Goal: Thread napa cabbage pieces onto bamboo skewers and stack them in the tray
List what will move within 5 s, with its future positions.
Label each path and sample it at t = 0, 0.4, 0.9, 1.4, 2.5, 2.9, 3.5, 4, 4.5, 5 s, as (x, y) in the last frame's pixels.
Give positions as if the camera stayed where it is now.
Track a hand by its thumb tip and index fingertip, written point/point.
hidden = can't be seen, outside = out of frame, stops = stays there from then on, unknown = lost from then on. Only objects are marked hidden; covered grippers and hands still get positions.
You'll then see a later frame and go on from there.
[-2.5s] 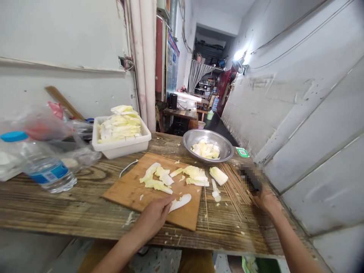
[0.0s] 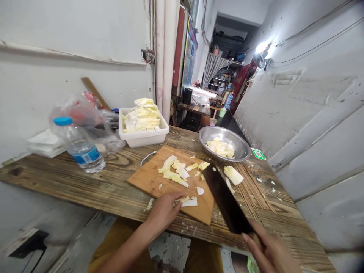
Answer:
cleaver with wooden handle: (232, 210) (282, 205) (275, 196) (274, 193) (285, 200) stops
narrow cabbage leaf piece: (187, 202) (187, 200) (192, 202) (194, 200) (188, 202) (197, 202) (199, 204) (200, 206) (205, 212) (206, 212)
bamboo skewer of cabbage leaves: (212, 172) (212, 172) (212, 172) (212, 172) (238, 200) (220, 230) (220, 226) (222, 226) (230, 227) (235, 229)
left hand: (180, 202)/(185, 194) (183, 203)/(187, 198) (190, 203)/(196, 199) (196, 200)/(195, 202) (187, 196)/(188, 189) (185, 206)/(194, 205) (189, 208)/(196, 207) (193, 211)/(203, 212) (197, 215)/(206, 216) (199, 216)/(208, 219)
right hand: (246, 234)/(241, 220) (285, 216)/(290, 214) (277, 206)/(284, 203) (273, 199)/(277, 198) (249, 219)/(249, 200) (237, 248)/(229, 226) (235, 243)/(222, 223) (237, 242)/(224, 223) (249, 248)/(230, 226) (253, 253)/(234, 228)

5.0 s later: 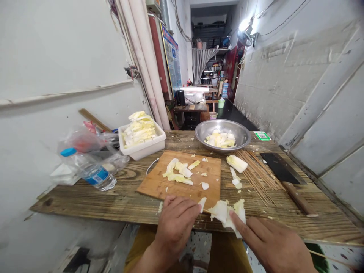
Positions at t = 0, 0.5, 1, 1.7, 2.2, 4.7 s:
narrow cabbage leaf piece: (202, 204) (202, 205) (201, 207) (201, 201) (193, 210) hidden
bamboo skewer of cabbage leaves: (227, 214) (227, 214) (224, 213) (217, 204) (205, 211) (132, 114)
left hand: (195, 209)/(204, 210) (196, 213)/(204, 210) (198, 216)/(205, 211) (187, 204)/(186, 187) (199, 207)/(199, 197) unknown
right hand: (252, 234)/(232, 214) (253, 232)/(232, 216) (249, 226)/(229, 214) (240, 216)/(226, 203) (222, 208)/(215, 207) (131, 121)/(132, 117)

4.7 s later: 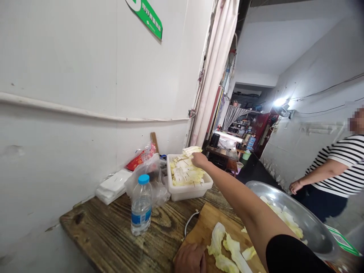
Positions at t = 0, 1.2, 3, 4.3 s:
bamboo skewer of cabbage leaves: (192, 152) (202, 155) stops
small napa cabbage heart: outside outside outside (283, 270)
right hand: (190, 159)/(192, 155) outside outside outside/(284, 261)

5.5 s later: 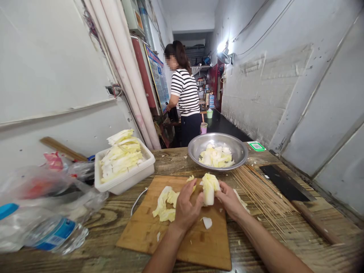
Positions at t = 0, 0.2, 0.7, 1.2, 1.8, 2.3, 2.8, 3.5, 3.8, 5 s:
small napa cabbage heart: (209, 188) (206, 190) (197, 185) (203, 188) (204, 190) (217, 186) (202, 189) (201, 189) (205, 193) (202, 191)
small yellow cabbage leaf: hidden hidden hidden hidden hidden (187, 182) (176, 179) stops
left hand: (200, 195)/(196, 179) (207, 199)/(199, 179) (195, 187)/(193, 178) (200, 189)/(201, 182) (201, 199)/(195, 179) (184, 188)/(185, 178) (204, 194)/(197, 180) (201, 197)/(196, 181) (202, 201)/(199, 183) (200, 190)/(201, 181)
right hand: (215, 193)/(212, 187) (212, 196)/(209, 189) (216, 190)/(216, 185) (205, 204)/(206, 182) (213, 195)/(208, 182) (220, 182)/(217, 184) (209, 198)/(204, 188) (210, 201)/(204, 188) (217, 198)/(209, 185) (207, 205)/(204, 186)

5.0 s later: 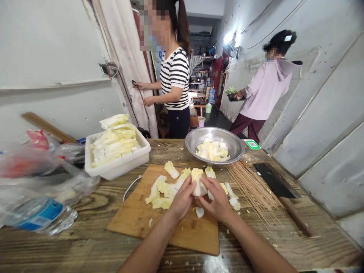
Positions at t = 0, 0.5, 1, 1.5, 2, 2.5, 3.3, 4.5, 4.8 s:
small napa cabbage heart: (197, 182) (198, 178) (206, 179) (196, 176) (199, 179) (195, 182) (190, 178) (197, 183) (198, 185)
left hand: (195, 181)/(197, 173) (197, 184)/(195, 172) (185, 178)/(182, 168) (199, 184)/(193, 172) (200, 184)/(197, 173) (198, 191)/(198, 179) (190, 176)/(192, 174) (193, 191)/(190, 172) (188, 182)/(184, 169)
right hand: (201, 195)/(200, 178) (208, 188)/(203, 178) (211, 180)/(204, 177) (203, 192)/(200, 178) (208, 190)/(206, 175) (205, 194)/(198, 183) (202, 190)/(199, 179) (206, 192)/(201, 186) (208, 184)/(204, 185)

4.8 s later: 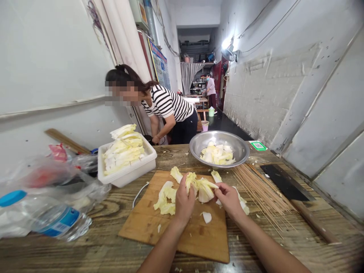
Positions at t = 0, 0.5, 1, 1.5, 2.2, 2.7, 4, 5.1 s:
left hand: (194, 187)/(189, 173) (186, 185)/(184, 172) (180, 182)/(180, 173) (197, 190)/(197, 179) (201, 189)/(202, 181) (195, 188)/(199, 182) (201, 188)/(197, 177) (203, 188)/(202, 182)
right hand: (214, 188)/(210, 189) (208, 193)/(205, 188) (204, 205)/(196, 194) (204, 199)/(202, 195) (206, 196)/(203, 187) (206, 205)/(209, 206) (207, 195)/(204, 191) (208, 192)/(205, 189)

